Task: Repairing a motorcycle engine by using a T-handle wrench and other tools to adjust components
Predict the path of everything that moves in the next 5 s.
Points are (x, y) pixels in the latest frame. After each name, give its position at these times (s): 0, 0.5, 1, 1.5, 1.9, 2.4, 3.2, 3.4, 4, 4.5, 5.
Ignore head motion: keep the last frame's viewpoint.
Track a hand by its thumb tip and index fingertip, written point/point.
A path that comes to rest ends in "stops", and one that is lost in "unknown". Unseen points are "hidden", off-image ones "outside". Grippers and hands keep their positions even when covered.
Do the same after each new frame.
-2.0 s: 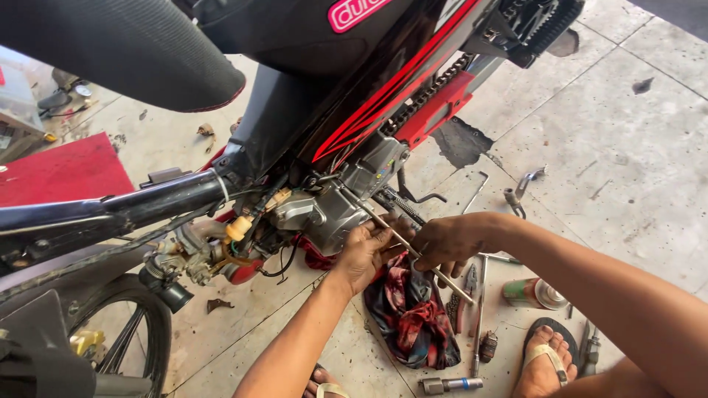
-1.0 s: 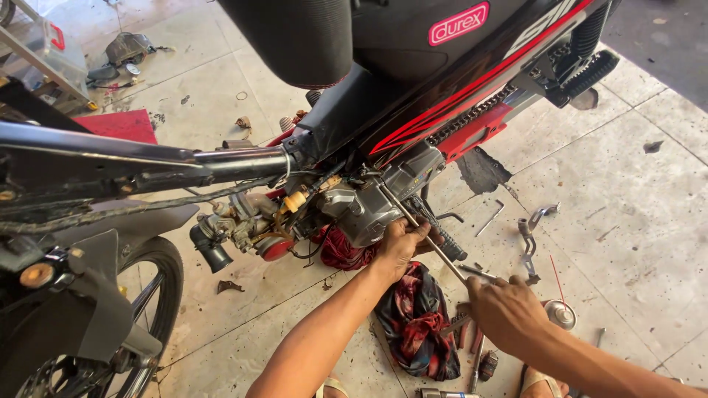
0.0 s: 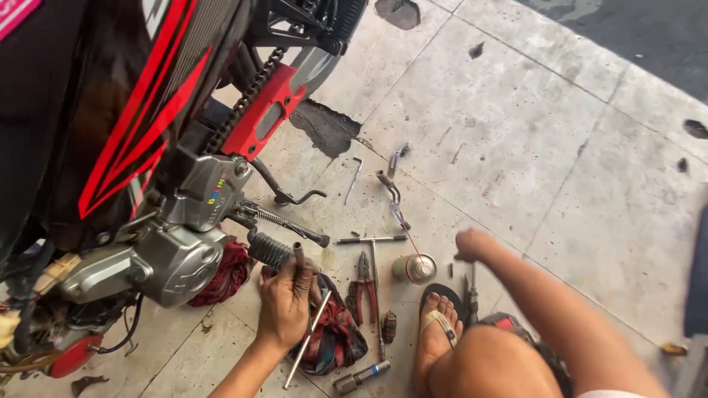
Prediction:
long T-handle socket wrench: (305, 293) (320, 285) (313, 318) (313, 339) (309, 273) (295, 255) (287, 246) (285, 252) (295, 248) (297, 247) (305, 239)
small metal bolt: (451, 270) (416, 266) (311, 253) (275, 236) (185, 214) hidden hidden hidden hidden hidden hidden
left hand: (307, 268)/(322, 270) (322, 237)/(317, 200) (313, 266)/(313, 240) (275, 251)/(279, 229) (203, 232)/(198, 220) (218, 209)/(201, 201) (212, 221)/(211, 210) (227, 231)/(230, 204) (257, 227)/(259, 218) (268, 221)/(264, 228) (251, 234)/(258, 219)
right hand: (459, 260)/(468, 258) (432, 197)/(432, 187) (325, 250)/(311, 232) (319, 252)/(307, 188) (331, 274)/(328, 275) (315, 268)/(316, 278) (303, 261)/(305, 256) (298, 265)/(307, 267) (305, 274)/(309, 254) (312, 270)/(314, 255) (325, 265)/(322, 253)

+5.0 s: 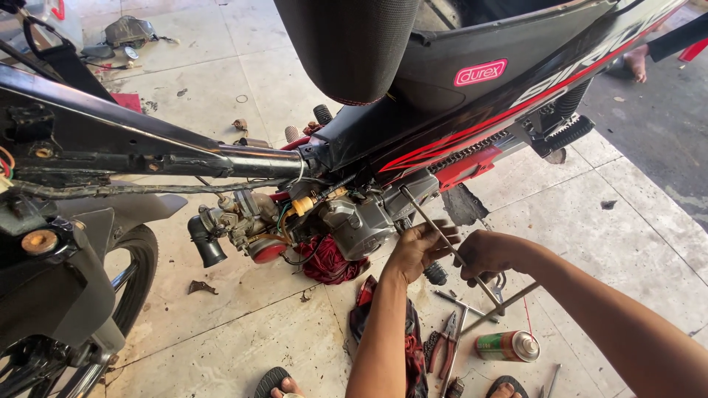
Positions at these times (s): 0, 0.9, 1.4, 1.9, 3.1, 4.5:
long T-handle socket wrench: (456, 253) (452, 253) (462, 258) (458, 250) (458, 261) (542, 274)
left hand: (441, 226)/(444, 221) (439, 230)/(438, 227) (448, 229)/(439, 236) (463, 245)/(467, 262) (448, 242)/(452, 259) (456, 270)/(457, 270)
right hand: (465, 277)/(460, 269) (456, 273)/(455, 270) (503, 316)/(496, 315) (477, 305)/(505, 277) (486, 312)/(500, 287) (554, 285)/(543, 296)

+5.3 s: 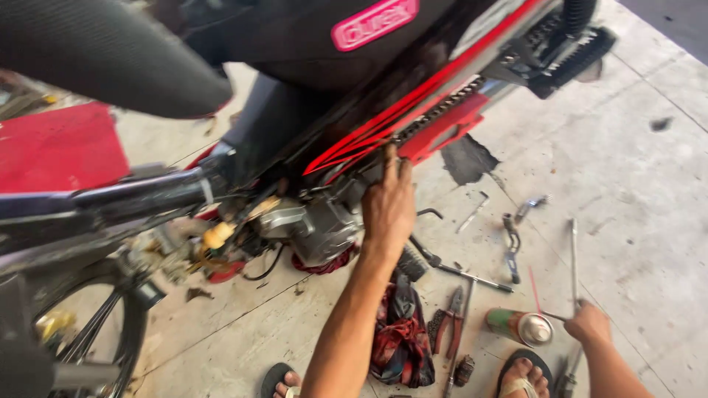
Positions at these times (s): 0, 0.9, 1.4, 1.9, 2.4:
black and red motorcycle: (282, 138) (282, 138) (267, 162) (168, 216) (157, 206)
bent metal gear shift lever: (512, 232) (482, 244) hidden hidden hidden
left hand: (409, 188)/(403, 162) (424, 244)/(426, 231) unknown
right hand: (575, 318)/(576, 304) (481, 251)/(498, 270) (159, 225)/(161, 214) outside outside

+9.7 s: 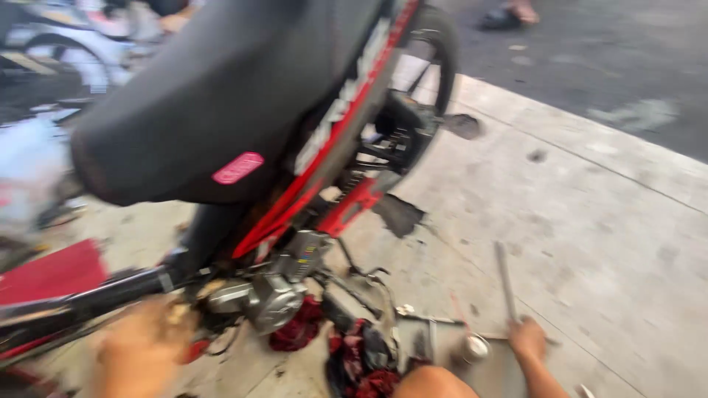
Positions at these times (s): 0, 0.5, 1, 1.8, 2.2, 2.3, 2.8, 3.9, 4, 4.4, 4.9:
long T-handle socket wrench: (508, 293) (498, 229) (344, 323) (324, 300) (312, 300) (315, 307) (314, 321) (322, 306) (325, 318) stops
left hand: (198, 334)/(191, 307) (337, 291)/(339, 290) (294, 272)/(311, 264) (357, 344)/(374, 367) (346, 320)/(372, 336) (350, 322)/(367, 349) (353, 343)/(363, 349) (348, 326)/(355, 329) (343, 322)/(351, 321) (327, 317)/(338, 319) (335, 308)/(342, 326)
right hand: (513, 326)/(519, 326) (517, 244)/(499, 253) (357, 344)/(359, 338) (397, 322)/(401, 326) (377, 313)/(332, 292) (381, 313)/(365, 289) outside/(355, 393) outside outside (418, 341)/(425, 333) (289, 274)/(287, 260)

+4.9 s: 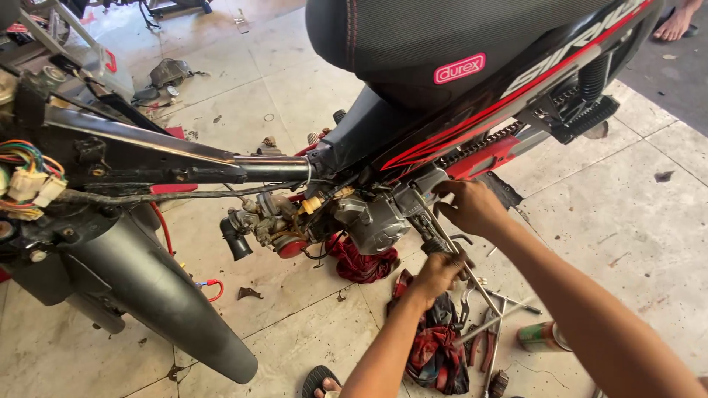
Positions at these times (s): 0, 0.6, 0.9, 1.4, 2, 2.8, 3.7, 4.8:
long T-handle socket wrench: (458, 256) (434, 332) (470, 293) (458, 252) (459, 236) (457, 236) (500, 274) (513, 270)
grey metal sprocket cover: (420, 190) (420, 190) (420, 190) (420, 190) (420, 190) (420, 190) (431, 178) (437, 188)
left hand: (469, 254)/(468, 273) (444, 341)/(436, 351) (475, 270)/(476, 305) (449, 224)/(467, 252) (455, 228)/(451, 233) (445, 210)/(446, 212) (441, 180)/(434, 182) (429, 168)/(422, 171)
right hand: (439, 209)/(438, 197) (427, 196)/(423, 194) (454, 207)/(456, 195) (481, 278)/(477, 286) (478, 283)/(478, 274) (466, 270)/(468, 265) (523, 308)/(527, 305) (548, 295)/(550, 297)

